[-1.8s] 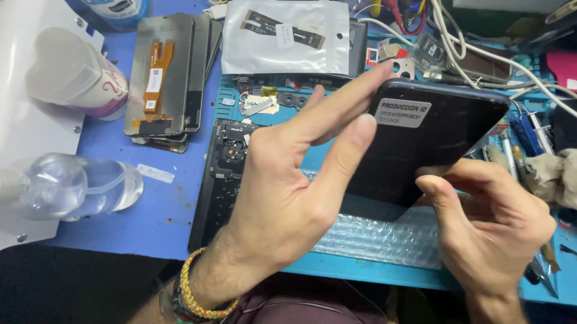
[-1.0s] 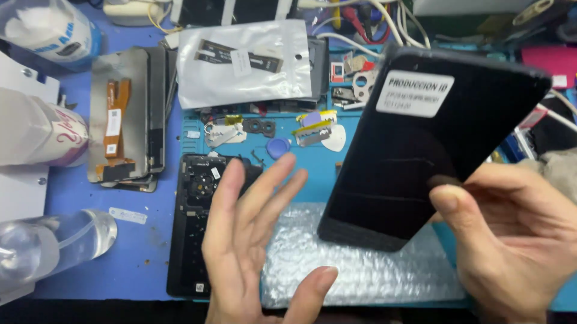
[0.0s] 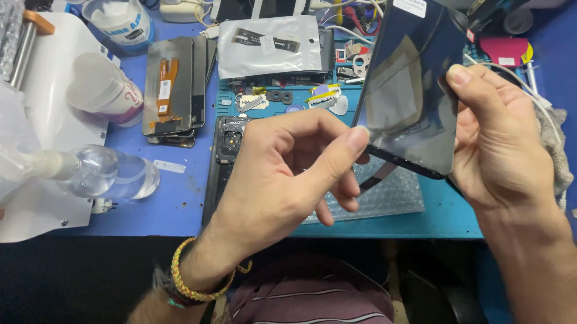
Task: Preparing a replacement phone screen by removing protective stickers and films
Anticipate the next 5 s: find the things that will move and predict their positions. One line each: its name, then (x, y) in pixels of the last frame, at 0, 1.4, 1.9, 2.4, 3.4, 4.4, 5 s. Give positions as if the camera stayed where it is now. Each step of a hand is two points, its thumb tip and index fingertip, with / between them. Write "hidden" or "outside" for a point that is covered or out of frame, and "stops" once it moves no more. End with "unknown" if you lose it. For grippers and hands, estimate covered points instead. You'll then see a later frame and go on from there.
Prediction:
black phone screen with white label: (413, 86) (451, 60) (443, 64) (460, 67) (422, 96) (387, 120) (365, 101)
left hand: (366, 139)/(357, 170) (366, 143)/(364, 162) (380, 140)/(388, 160) (373, 154)/(382, 158) (341, 145)/(342, 136) (353, 126)/(351, 132) (331, 109)/(328, 108)
right hand: (453, 74)/(462, 91) (496, 70)/(500, 84) (492, 85)/(503, 93) (496, 93)/(514, 99) (437, 119)/(464, 124) (420, 128)/(429, 125) (441, 112)/(405, 101)

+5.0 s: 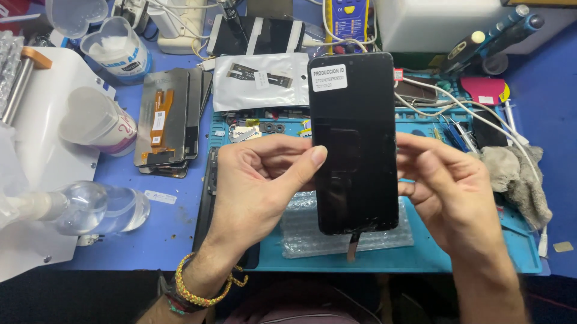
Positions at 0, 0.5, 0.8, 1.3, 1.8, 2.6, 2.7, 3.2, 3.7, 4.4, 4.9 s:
black phone screen with white label: (354, 144) (370, 121) (376, 116) (375, 105) (374, 105) (418, 89) (420, 87) (407, 91) (393, 99) (424, 93) (411, 98)
left hand: (322, 153)/(319, 151) (303, 140)/(322, 122) (343, 171)/(336, 186) (334, 163)/(337, 176) (342, 159)/(325, 178) (352, 157)/(353, 159) (353, 154)/(350, 158) (354, 156)/(334, 169) (352, 154)/(339, 163) (369, 168)/(361, 180) (368, 178)/(353, 182)
right hand: (426, 156)/(392, 142) (400, 158)/(400, 136) (403, 145)/(400, 123) (406, 129)/(399, 117) (400, 128)/(394, 116) (420, 121)/(443, 122) (417, 125)/(440, 124) (412, 139)/(432, 126) (405, 133)/(415, 113) (420, 135)/(437, 103) (419, 134)/(430, 111)

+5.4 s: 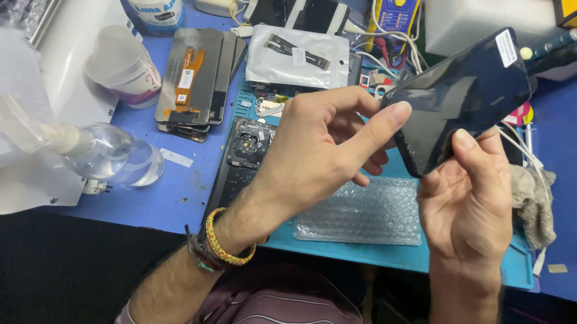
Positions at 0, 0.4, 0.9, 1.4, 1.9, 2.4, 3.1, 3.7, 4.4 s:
black phone screen with white label: (455, 103) (457, 103) (466, 100) (477, 100) (445, 112) (435, 130) (417, 165) (423, 162) (393, 166)
left hand: (399, 112)/(392, 134) (396, 112)/(371, 148) (377, 107)/(376, 138) (391, 157)/(363, 176) (378, 144)/(372, 142) (360, 170)/(352, 179) (405, 102)/(407, 86) (358, 92)/(393, 68) (435, 147)/(425, 100)
right hand: (458, 135)/(469, 110) (458, 140)/(469, 107) (468, 148)/(479, 101) (462, 162)/(478, 121) (450, 164)/(461, 133) (430, 187)/(447, 162) (403, 221)/(422, 204) (405, 219)/(426, 197) (400, 222)/(405, 199)

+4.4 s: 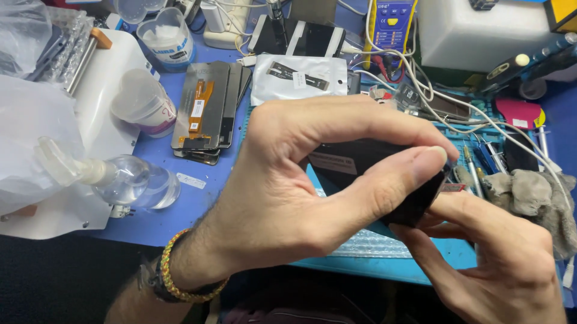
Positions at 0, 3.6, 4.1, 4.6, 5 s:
black phone screen with white label: (383, 176) (439, 173) (432, 173) (441, 176) (449, 181)
left hand: (403, 158)/(395, 117) (387, 124)/(392, 122) (381, 114)/(386, 112) (343, 108)/(371, 59) (349, 89)/(353, 80)

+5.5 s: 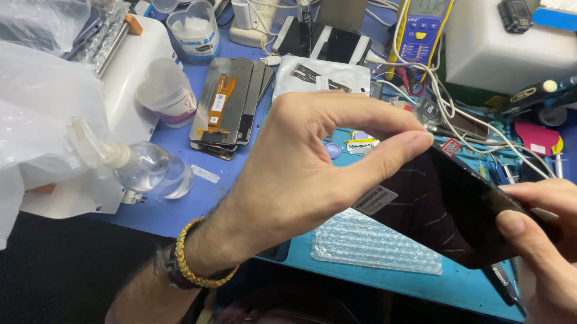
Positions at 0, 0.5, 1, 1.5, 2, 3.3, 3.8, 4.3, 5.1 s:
black phone screen with white label: (446, 202) (441, 188) (474, 174) (464, 177) (475, 161) (448, 174) (469, 146) (446, 151) (449, 215)
left hand: (423, 141)/(424, 137) (425, 126)/(425, 105) (400, 160)/(393, 154) (420, 166)/(385, 192) (395, 226)/(387, 122) (407, 126)/(393, 134) (410, 134)/(414, 131) (412, 139)/(390, 145) (393, 125)/(398, 136)
right hand: (510, 217)/(509, 188) (508, 202)/(511, 177) (532, 200)/(541, 169) (505, 199)/(493, 167) (499, 190)/(502, 165) (454, 220)/(482, 185) (466, 198)/(494, 172) (449, 200)/(476, 175) (466, 247)/(454, 219)

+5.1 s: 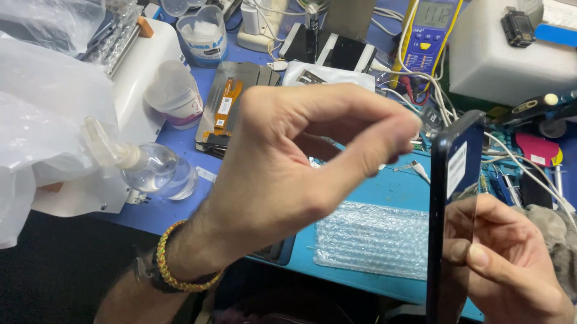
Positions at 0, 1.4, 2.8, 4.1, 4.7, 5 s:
black phone screen with white label: (453, 221) (455, 199) (436, 179) (466, 128) (485, 133) (485, 136)
left hand: (411, 131)/(413, 141) (423, 151)/(428, 168) (377, 114)/(363, 141) (425, 183)/(411, 197) (436, 179)/(406, 195) (432, 181)/(402, 195)
right hand: (470, 253)/(458, 225) (484, 232)/(494, 196) (472, 214)/(481, 173) (476, 154)/(484, 127) (518, 149)/(513, 125) (493, 137)/(475, 122)

